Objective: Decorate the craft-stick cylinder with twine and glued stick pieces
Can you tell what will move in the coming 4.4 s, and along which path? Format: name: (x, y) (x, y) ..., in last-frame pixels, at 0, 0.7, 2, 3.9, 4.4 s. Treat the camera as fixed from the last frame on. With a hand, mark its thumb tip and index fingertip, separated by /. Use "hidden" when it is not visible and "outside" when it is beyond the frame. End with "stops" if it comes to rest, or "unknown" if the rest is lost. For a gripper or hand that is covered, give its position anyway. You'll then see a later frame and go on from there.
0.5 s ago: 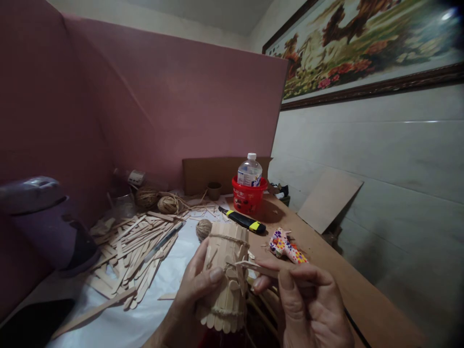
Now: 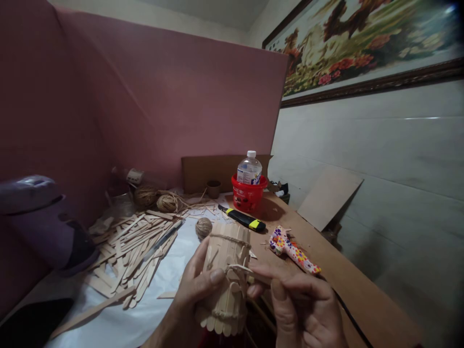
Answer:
craft-stick cylinder with twine bands: (225, 278) (221, 268) (228, 272) (234, 274) (237, 274)
pointed wooden craft stick: (260, 268) (262, 267) (264, 274) (265, 284) (271, 275)
left hand: (223, 268)/(227, 233) (216, 257)/(227, 236) (223, 252)/(229, 235) (239, 275)/(236, 241) (243, 285)/(249, 254)

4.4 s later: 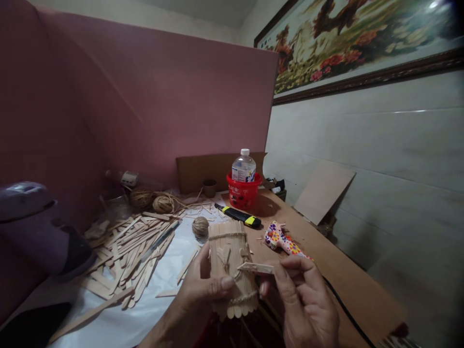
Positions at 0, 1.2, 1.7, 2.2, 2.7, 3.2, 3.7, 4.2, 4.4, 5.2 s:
left hand: (236, 279)/(243, 249) (238, 280)/(241, 250) (238, 272)/(240, 247) (235, 269)/(236, 246) (235, 272)/(238, 252) (234, 270)/(237, 249) (228, 257)/(233, 241) (235, 265)/(235, 244) stops
right hand: (279, 266)/(279, 269) (281, 277)/(288, 278) (279, 279)/(284, 281) (279, 266)/(282, 270) (271, 268)/(273, 271) (276, 265)/(278, 271) (271, 264)/(275, 269) (275, 264)/(279, 267) (266, 264)/(269, 269) (273, 262)/(275, 266)

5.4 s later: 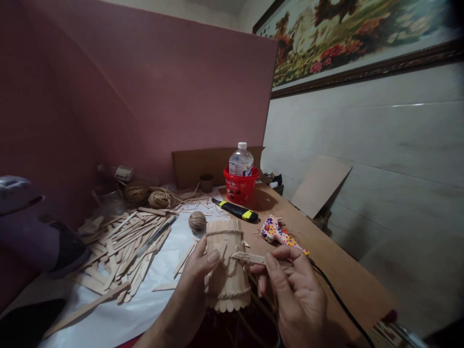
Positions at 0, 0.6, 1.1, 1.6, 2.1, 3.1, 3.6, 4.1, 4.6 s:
pointed wooden craft stick: (256, 258) (273, 244) (261, 249) (249, 253) (259, 264) (261, 255) (262, 266) (265, 269) hidden
floral-patterned hot glue gun: (281, 235) (281, 235) (281, 235) (281, 235) (281, 235) (281, 235) (281, 235) (283, 245) (286, 263)
left hand: (222, 248)/(229, 235) (233, 256)/(229, 231) (224, 251)/(225, 233) (228, 255)/(229, 234) (228, 251)/(231, 237) (230, 254)/(230, 236) stops
right hand: (268, 256)/(271, 260) (279, 239)/(279, 239) (266, 253)/(254, 251) (264, 256)/(243, 253) (285, 273)/(274, 265) (284, 256)/(274, 249) (276, 258)/(262, 258) unknown

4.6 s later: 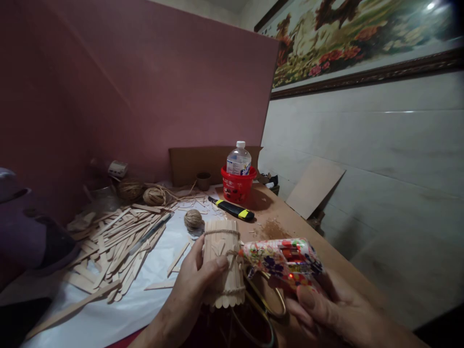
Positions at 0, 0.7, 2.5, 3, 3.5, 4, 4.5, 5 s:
craft-stick cylinder with twine bands: (223, 263) (225, 264) (226, 264) (226, 264) (226, 264) (227, 264) (227, 263) (214, 249)
floral-patterned hot glue gun: (284, 261) (273, 258) (281, 254) (282, 255) (282, 254) (285, 253) (310, 232) (280, 232)
left hand: (228, 252)/(225, 231) (231, 255)/(222, 230) (232, 251)/(229, 231) (231, 252)/(229, 231) (230, 251)/(231, 233) (231, 252)/(235, 232) (230, 252)/(232, 233) (217, 241)/(218, 227)
right hand: (293, 289)/(280, 291) (279, 290)/(250, 263) (277, 291)/(261, 290) (282, 297)/(265, 288) (280, 296)/(260, 289) (282, 290)/(256, 273) (314, 260)/(309, 294) (283, 236)/(281, 233)

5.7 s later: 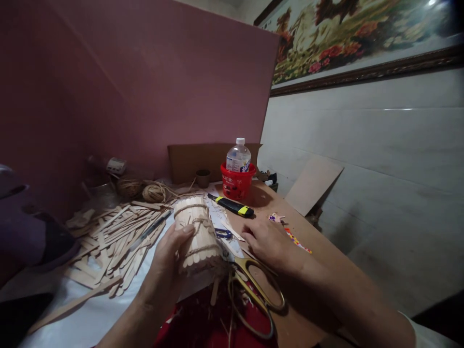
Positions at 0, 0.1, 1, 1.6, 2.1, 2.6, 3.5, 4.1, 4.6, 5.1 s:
craft-stick cylinder with twine bands: (197, 233) (197, 234) (223, 256) (222, 259) (220, 262) stops
pointed wooden craft stick: (261, 264) (261, 264) (255, 230) (243, 254) (245, 260) (242, 260) (235, 267) stops
left hand: (198, 226)/(201, 221) (197, 226)/(199, 222) (227, 245)/(231, 227) (228, 249)/(230, 230) (225, 252)/(225, 227) (223, 253)/(224, 229) (224, 256)/(224, 229) stops
right hand: (246, 231)/(247, 241) (247, 235)/(249, 244) (258, 227)/(256, 229) (256, 271)/(256, 267) (261, 289)/(258, 282) (261, 294)/(244, 285) (248, 302)/(233, 291) (254, 302)/(239, 295) (262, 308)/(241, 292) (242, 302)/(231, 294)

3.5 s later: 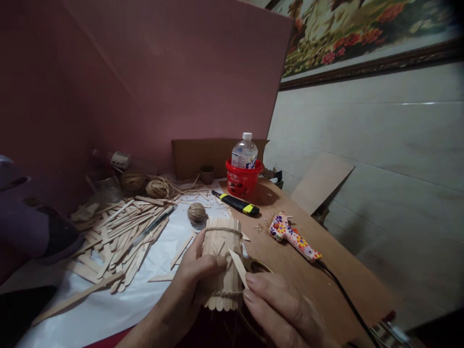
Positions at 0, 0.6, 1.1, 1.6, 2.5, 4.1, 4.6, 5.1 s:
pointed wooden craft stick: (241, 271) (241, 272) (243, 270) (241, 272) (237, 266) (240, 269) (246, 270) (253, 272)
left hand: (228, 258)/(229, 228) (231, 259)/(228, 228) (232, 262)/(229, 227) (232, 260)/(230, 227) (220, 242)/(223, 221) (228, 255)/(225, 226) stops
right hand: (255, 309)/(238, 296) (262, 311)/(245, 302) (271, 318)/(248, 299) (248, 307)/(236, 299) (249, 307)/(235, 302) (261, 322)/(240, 303) unknown

